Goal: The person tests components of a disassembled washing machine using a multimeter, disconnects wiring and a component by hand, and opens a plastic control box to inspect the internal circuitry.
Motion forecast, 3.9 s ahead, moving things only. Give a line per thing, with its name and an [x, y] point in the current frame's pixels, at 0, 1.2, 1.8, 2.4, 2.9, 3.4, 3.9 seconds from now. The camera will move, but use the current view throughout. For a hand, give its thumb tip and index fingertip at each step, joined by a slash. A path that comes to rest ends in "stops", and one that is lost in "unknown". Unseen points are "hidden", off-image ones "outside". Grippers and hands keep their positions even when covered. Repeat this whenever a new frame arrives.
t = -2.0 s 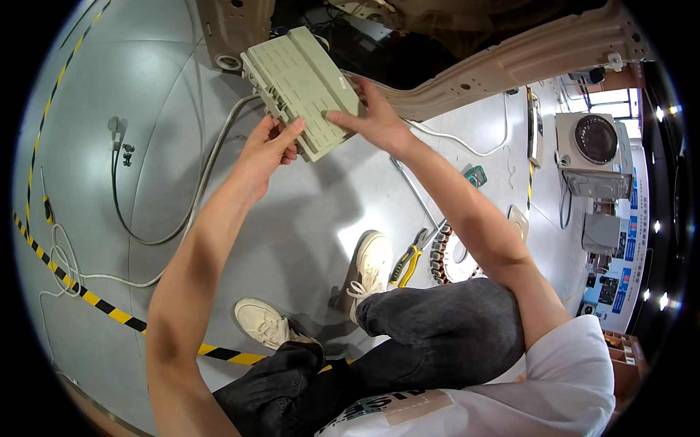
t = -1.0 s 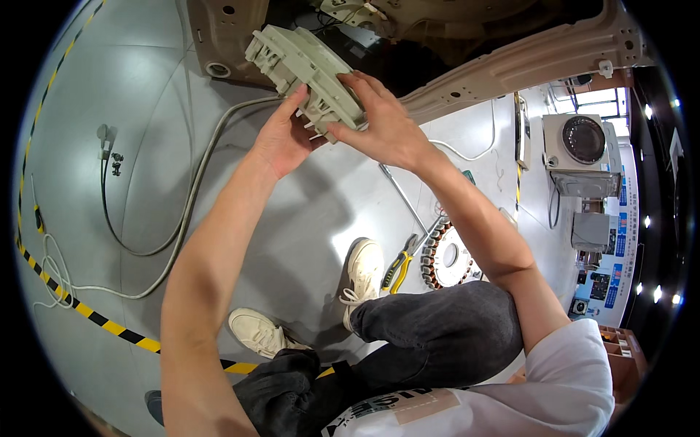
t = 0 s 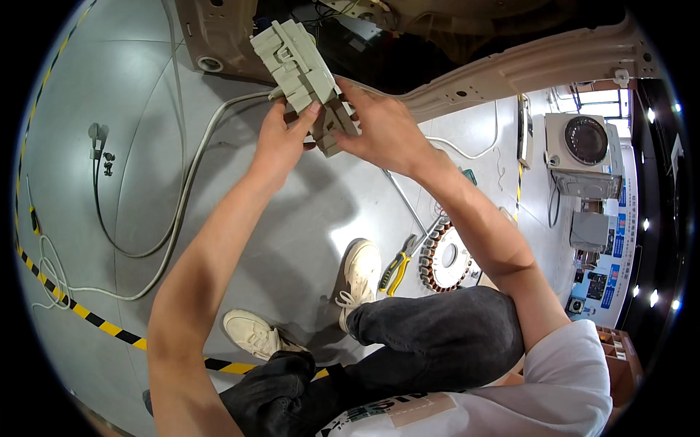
left hand: [317, 102]/[309, 99] [325, 108]/[292, 75] [325, 110]/[289, 74] [306, 108]/[287, 87] [253, 76]/[278, 80] [254, 55]/[283, 70] [253, 65]/[281, 73]
right hand: [343, 132]/[346, 82] [318, 93]/[338, 59] [280, 61]/[310, 51] [341, 76]/[354, 82] [366, 104]/[350, 125] [366, 95]/[367, 107] [362, 91]/[363, 101]

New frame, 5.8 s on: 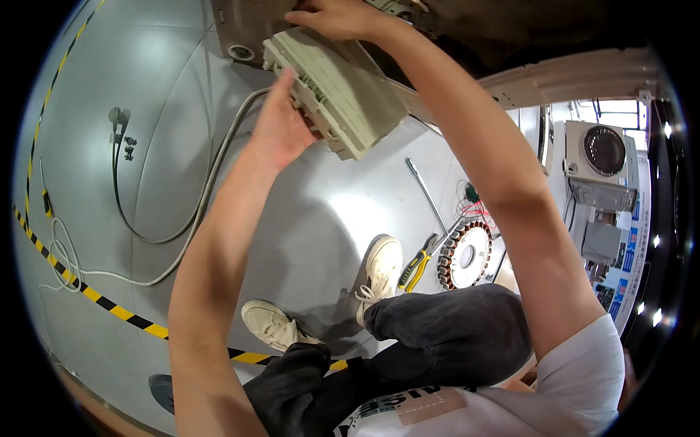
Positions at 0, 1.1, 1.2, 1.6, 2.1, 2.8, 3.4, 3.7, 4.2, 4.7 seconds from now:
beige plastic control box with hinged lid: [334, 93] [308, 105] [299, 104] [296, 106] [289, 105] [289, 103] [289, 102] [302, 98] [319, 98] [326, 93]
left hand: [291, 69]/[318, 77] [296, 114]/[292, 97] [292, 116]/[286, 96] [287, 120]/[279, 97] [274, 115]/[268, 90] [276, 116]/[269, 89] [284, 106]/[269, 89] [304, 99]/[282, 96] [290, 88]/[293, 92] [281, 95]/[285, 93]
right hand: [285, 20]/[296, 18] [291, 47]/[283, 46] [293, 49]/[280, 47] [294, 54]/[272, 51] [285, 76]/[264, 57] [284, 80]/[272, 65] [285, 74]/[263, 46] [321, 129]/[343, 56] [346, 119]/[358, 59] [404, 71]/[376, 71]

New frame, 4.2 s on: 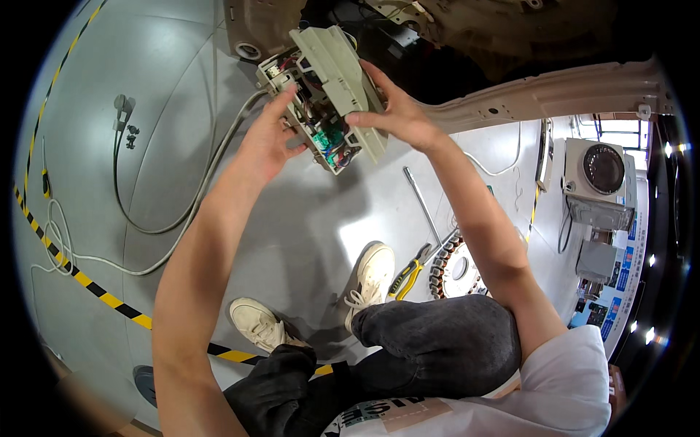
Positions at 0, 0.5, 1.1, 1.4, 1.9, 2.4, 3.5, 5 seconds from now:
left hand: [295, 89]/[297, 93] [286, 95]/[290, 94] [281, 92]/[295, 96] stops
right hand: [348, 122]/[363, 65] [407, 79]/[380, 79] [411, 78]/[382, 78] stops

